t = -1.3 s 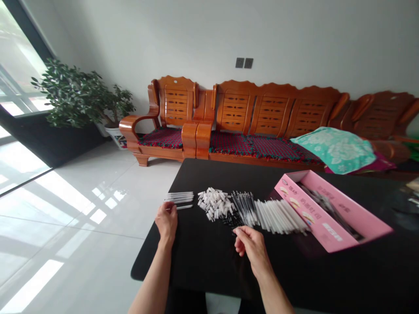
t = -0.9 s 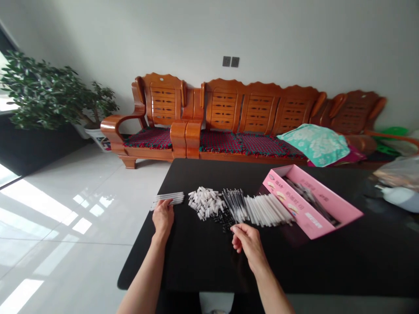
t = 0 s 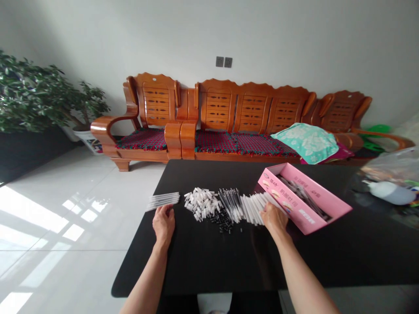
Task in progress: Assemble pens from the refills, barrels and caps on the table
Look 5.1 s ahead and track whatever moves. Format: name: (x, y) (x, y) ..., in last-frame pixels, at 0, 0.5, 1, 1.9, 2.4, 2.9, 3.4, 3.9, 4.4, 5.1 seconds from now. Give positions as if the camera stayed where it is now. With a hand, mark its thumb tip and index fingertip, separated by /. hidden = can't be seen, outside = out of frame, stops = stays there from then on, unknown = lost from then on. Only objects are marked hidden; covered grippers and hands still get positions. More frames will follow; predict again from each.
translucent pen barrel: hidden (261, 210) (243, 225) (245, 220) (245, 221) (240, 199) (237, 203) (229, 213) (231, 213) (244, 219)
thin black ink refill: hidden hidden hidden hidden (219, 196) (223, 214) (224, 214) (218, 221) hidden hidden
left hand: (171, 209)/(173, 206) (171, 210)/(173, 206) (215, 197)/(216, 198) (223, 200)/(222, 199) (220, 196)/(220, 201) (221, 219)/(218, 223) (221, 217)/(218, 222) (197, 199)/(205, 198) (225, 221)/(222, 220) (216, 212)/(219, 213)
right hand: (263, 212)/(265, 211) (256, 208)/(256, 211) (244, 218)/(248, 228) (243, 219)/(245, 227) (248, 215)/(248, 219) (237, 200)/(238, 202) (233, 204)/(234, 207) (226, 214)/(225, 217) (231, 212)/(230, 215) (245, 218)/(244, 219)

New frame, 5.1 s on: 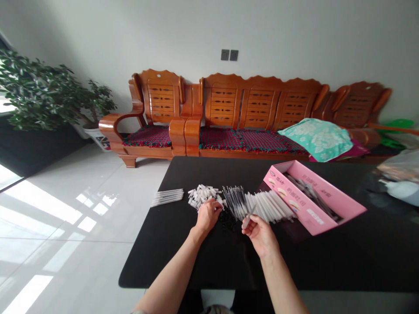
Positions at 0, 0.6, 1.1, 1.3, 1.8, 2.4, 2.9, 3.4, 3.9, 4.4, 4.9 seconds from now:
translucent pen barrel: (248, 217) (247, 219) (240, 215) (241, 209) (239, 205) (240, 205) (238, 205) stops
left hand: (220, 209)/(223, 210) (223, 215)/(225, 214) (220, 213)/(219, 214) (220, 214)/(222, 212) (220, 215)/(220, 212) (224, 218)/(224, 215) (226, 218)/(224, 214) (223, 211)/(221, 208) stops
right hand: (250, 216)/(248, 217) (247, 218)/(246, 219) (241, 214)/(239, 216) (240, 210)/(238, 211) (237, 207)/(237, 207) (236, 206)/(236, 208) (235, 206)/(236, 208) (234, 203)/(235, 205) stops

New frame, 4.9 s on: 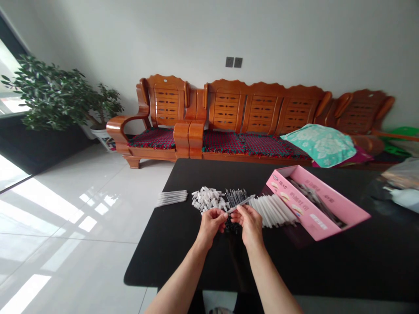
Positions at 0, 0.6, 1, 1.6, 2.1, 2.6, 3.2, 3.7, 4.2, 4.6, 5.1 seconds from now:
translucent pen barrel: (240, 205) (241, 205) (241, 205) (239, 209) (242, 216) (231, 218) (223, 221) (222, 219) stops
white pen cap: hidden hidden hidden hidden hidden (202, 212) (207, 207) (210, 209) (211, 209) hidden hidden
left hand: (229, 212)/(225, 219) (225, 209)/(228, 222) (226, 211)/(228, 222) (230, 218)/(227, 224) (204, 214)/(204, 212) (206, 211)/(203, 210) (208, 206)/(207, 203) (211, 205)/(211, 207) stops
right hand: (237, 204)/(237, 206) (237, 206)/(237, 209) (236, 207)/(237, 210) (236, 209)/(236, 213) (240, 216)/(241, 219) (232, 218)/(232, 223) (226, 222)/(227, 228) (226, 220)/(228, 229) (226, 219)/(228, 225) (224, 219)/(225, 225) (223, 218)/(225, 225)

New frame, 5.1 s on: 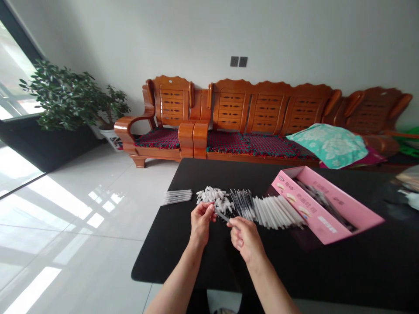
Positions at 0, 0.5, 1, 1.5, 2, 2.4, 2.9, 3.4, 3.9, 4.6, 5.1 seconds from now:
translucent pen barrel: (225, 219) (228, 224) (171, 204) (176, 205) (178, 201) stops
translucent pen barrel: hidden hidden hidden hidden hidden hidden (276, 220) (266, 224) (270, 228) (263, 220) (257, 201)
thin black ink refill: hidden hidden hidden hidden hidden hidden hidden hidden hidden (231, 200) (234, 229)
left hand: (215, 206)/(214, 207) (210, 204)/(210, 205) (158, 202)/(157, 204) (171, 206)/(167, 200) (174, 202)/(174, 195) (186, 206)/(184, 200) (188, 209)/(189, 204) (224, 204)/(225, 202) (237, 204)/(233, 202) (233, 200)/(231, 205) (236, 226)/(233, 229)
right hand: (230, 218)/(231, 226) (231, 216)/(227, 224) (242, 223)/(240, 226) (242, 224)/(241, 227) (255, 225)/(252, 229) (274, 220)/(274, 221) (274, 219)/(275, 222) (266, 220)/(268, 228) (271, 223)/(273, 233) (262, 221)/(262, 224) (252, 207)/(252, 206)

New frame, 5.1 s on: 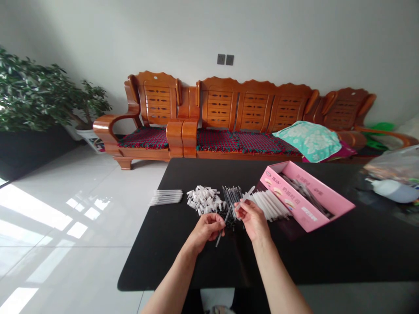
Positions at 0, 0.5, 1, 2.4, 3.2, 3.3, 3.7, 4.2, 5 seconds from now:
translucent pen barrel: (245, 197) (241, 198) (235, 207) (251, 208) (238, 207) (238, 207) (238, 207) (238, 206) (236, 203)
left hand: (226, 223)/(223, 226) (225, 223)/(223, 227) (229, 217)/(226, 223) (224, 236)/(227, 234) (220, 213)/(220, 213) (221, 213)/(220, 213) (222, 213)/(220, 214) (222, 213)/(221, 214) (218, 205)/(219, 209)
right hand: (240, 203)/(241, 202) (237, 204)/(238, 203) (232, 210)/(234, 211) (247, 209)/(249, 210) (233, 210)/(234, 209) (231, 210)/(233, 209) (231, 210)/(233, 209) (230, 209)/(232, 210) (227, 204)/(230, 206)

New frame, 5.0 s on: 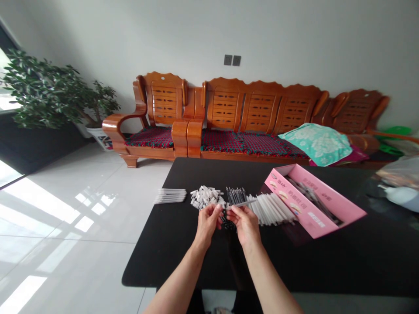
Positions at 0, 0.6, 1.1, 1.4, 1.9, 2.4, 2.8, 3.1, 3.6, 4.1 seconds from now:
translucent pen barrel: (241, 205) (240, 205) (241, 205) (241, 205) (241, 207) (239, 208) (247, 209) (243, 213) (234, 214) (220, 219)
white pen cap: hidden hidden hidden hidden hidden hidden hidden hidden (203, 215) (203, 205)
left hand: (223, 206)/(224, 211) (222, 206)/(223, 217) (225, 209)/(223, 216) (222, 207)/(223, 219) (225, 211)/(223, 219) (228, 217)/(224, 222) (205, 209)/(205, 206) (203, 212)/(202, 212) (205, 219)/(204, 217) (202, 203)/(200, 204)
right hand: (232, 206)/(235, 208) (230, 207)/(234, 209) (230, 207)/(233, 209) (230, 207)/(233, 209) (230, 209)/(233, 211) (230, 210)/(233, 213) (240, 214)/(241, 215) (239, 217)/(240, 218) (234, 217)/(233, 220) (226, 224)/(226, 228)

